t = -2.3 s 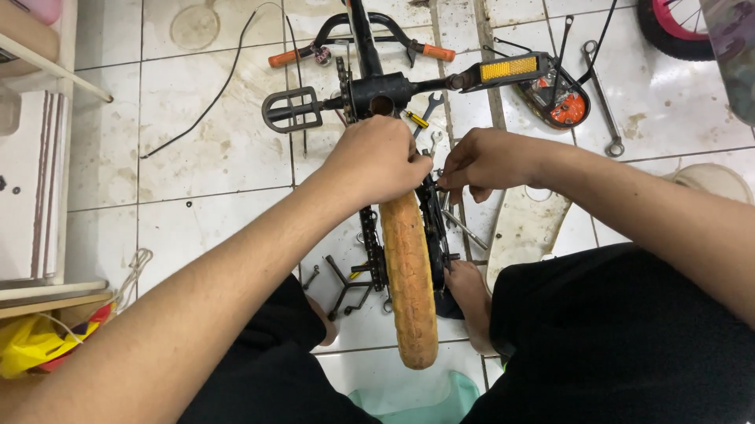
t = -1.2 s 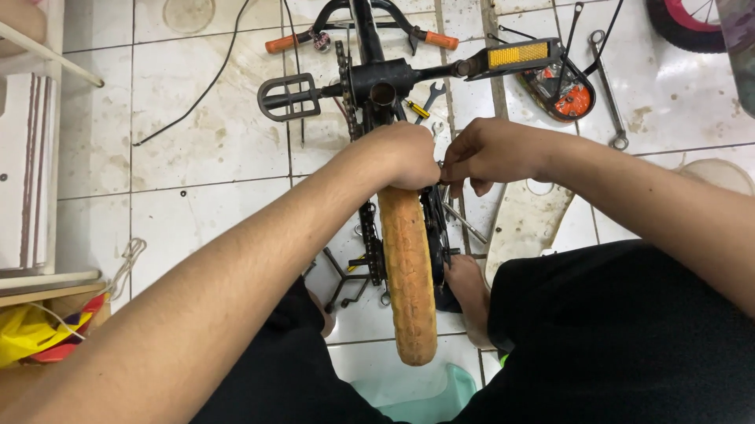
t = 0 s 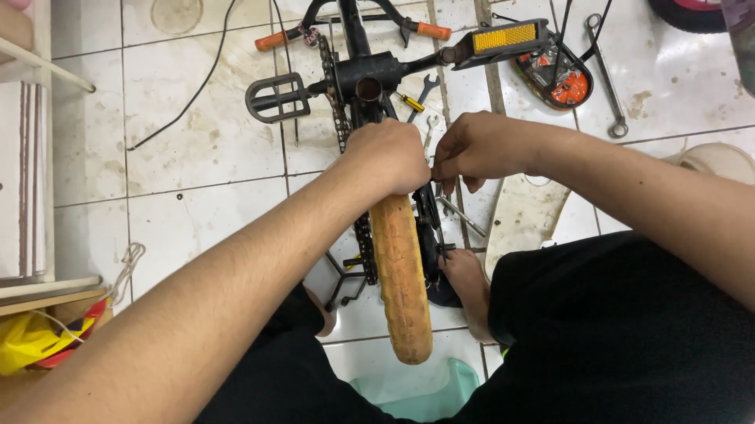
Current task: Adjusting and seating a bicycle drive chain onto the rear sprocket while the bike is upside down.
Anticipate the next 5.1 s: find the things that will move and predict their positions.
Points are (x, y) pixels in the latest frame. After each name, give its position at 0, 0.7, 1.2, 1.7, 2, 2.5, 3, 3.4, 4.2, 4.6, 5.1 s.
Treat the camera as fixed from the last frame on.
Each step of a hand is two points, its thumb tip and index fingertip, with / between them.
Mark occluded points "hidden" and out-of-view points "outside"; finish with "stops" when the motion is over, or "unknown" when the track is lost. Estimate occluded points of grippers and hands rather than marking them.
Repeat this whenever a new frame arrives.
small black bicycle with orange tire: (381, 167) (382, 165) (383, 166) (381, 168) (383, 166) (380, 167) (382, 164) (381, 161) (377, 147) stops
left hand: (412, 164)/(401, 164) (407, 168)/(398, 175) (420, 174)/(398, 166) (408, 181)/(399, 182) (416, 161)/(399, 181) (400, 157)/(397, 166) (401, 168)/(398, 168) (408, 169)/(405, 170) (406, 163)/(405, 167) stops
right hand: (443, 178)/(438, 171) (442, 177)/(439, 177) (437, 174)/(441, 179) (440, 174)/(437, 177) (439, 176)/(439, 176) (445, 175)/(437, 178) (441, 171)/(433, 173) (442, 170)/(436, 173) (424, 163)/(433, 178) (419, 151)/(429, 177) (423, 165)/(431, 179)

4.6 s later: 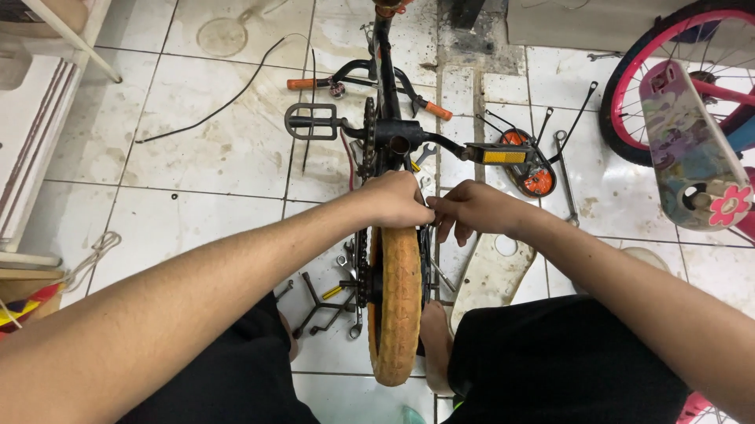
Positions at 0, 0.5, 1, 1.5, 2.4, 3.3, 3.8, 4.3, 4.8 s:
small black bicycle with orange tire: (396, 196) (398, 198) (399, 197) (403, 198) (408, 199) (410, 201) (411, 201) (408, 201) (402, 202)
right hand: (434, 207)/(435, 229) (435, 218)/(436, 231) (427, 234)/(440, 232) (431, 232)/(441, 230) (430, 224)/(446, 240) (429, 222)/(450, 240) (431, 224)/(451, 233) (435, 223)/(446, 235) (425, 227)/(443, 231)

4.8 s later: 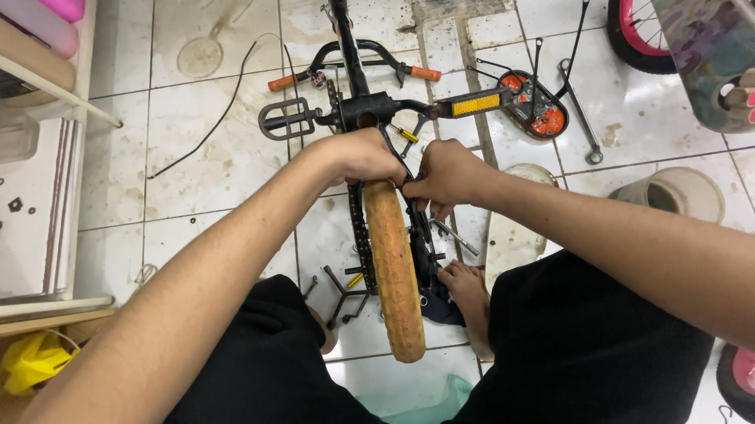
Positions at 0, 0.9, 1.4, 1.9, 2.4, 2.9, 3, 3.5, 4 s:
left hand: (400, 183)/(391, 179) (406, 177)/(407, 172) (409, 168)/(401, 170) (395, 170)/(389, 167) (404, 191)/(398, 194) (404, 202)/(398, 196) (407, 198)/(395, 190) (398, 201)/(398, 198) (396, 201)/(400, 201)
right hand: (403, 197)/(425, 197) (401, 201)/(425, 209) (401, 202)/(428, 208) (406, 202)/(428, 206) (402, 200)/(426, 206) (415, 195)/(427, 201) (414, 196)/(426, 200) (435, 195)/(428, 203) (438, 204)/(425, 208)

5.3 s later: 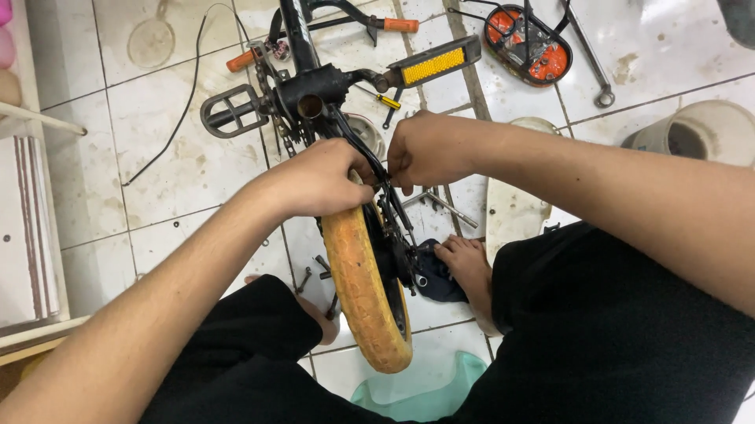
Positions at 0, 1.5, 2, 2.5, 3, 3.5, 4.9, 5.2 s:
left hand: (366, 194)/(365, 192) (345, 184)/(352, 171) (349, 191)/(355, 173) (348, 189)/(351, 178) (325, 164)/(341, 174) (365, 168)/(370, 163) (353, 175)/(360, 168) (356, 173)/(366, 163)
right hand: (403, 179)/(395, 184) (368, 190)/(390, 187) (367, 187)/(385, 187) (368, 187)/(386, 178) (366, 187)/(386, 177) (367, 188)/(390, 176) (371, 186)/(391, 175) (374, 185)/(391, 176)

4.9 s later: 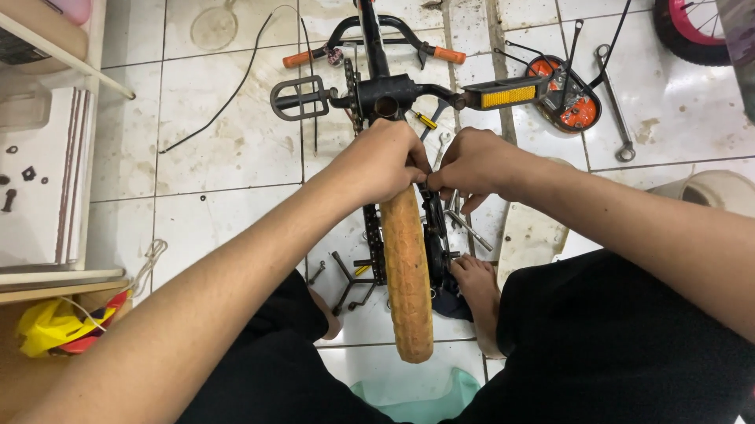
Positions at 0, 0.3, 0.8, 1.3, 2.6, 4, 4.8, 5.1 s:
left hand: (417, 176)/(423, 171) (414, 176)/(423, 169) (400, 209)/(404, 178) (411, 198)/(416, 180) (415, 183)/(418, 176) (431, 190)/(427, 185) (409, 188)/(415, 174) (410, 197)/(413, 174)
right hand: (431, 189)/(445, 183) (433, 188)/(445, 184) (423, 183)/(439, 183) (418, 178)/(441, 182) (431, 184)/(443, 186) (424, 181)/(441, 188) (425, 188)/(442, 184) (427, 189)/(440, 192)

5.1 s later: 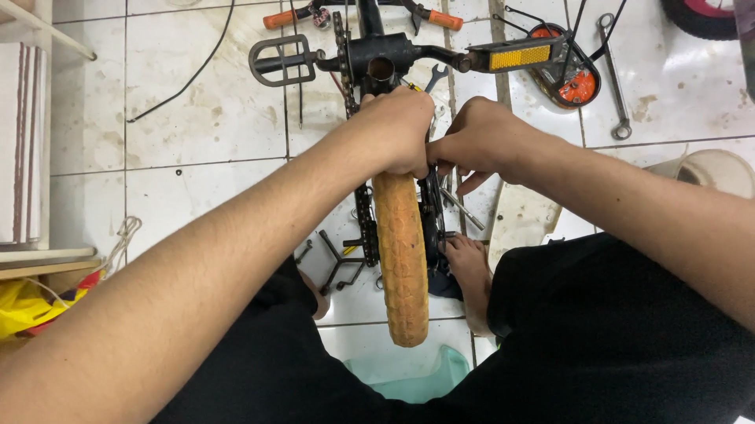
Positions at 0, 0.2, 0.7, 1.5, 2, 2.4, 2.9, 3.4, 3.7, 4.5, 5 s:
left hand: (412, 170)/(416, 145) (408, 169)/(417, 143) (412, 171)/(418, 144) (430, 188)/(425, 180) (497, 237)/(495, 228) (457, 209)/(444, 194) (466, 204)/(431, 171) (468, 198)/(444, 183) (467, 197)/(431, 170) (460, 190)/(464, 176) (458, 182)/(459, 167)
right hand: (432, 162)/(445, 166) (429, 161)/(445, 165) (430, 159)/(444, 162) (429, 164)/(450, 173) (433, 166)/(446, 181) (426, 165)/(441, 176) (427, 161)/(443, 172) (438, 141)/(446, 169) (427, 159)/(443, 176) (439, 154)/(450, 167) (437, 158)/(450, 170)

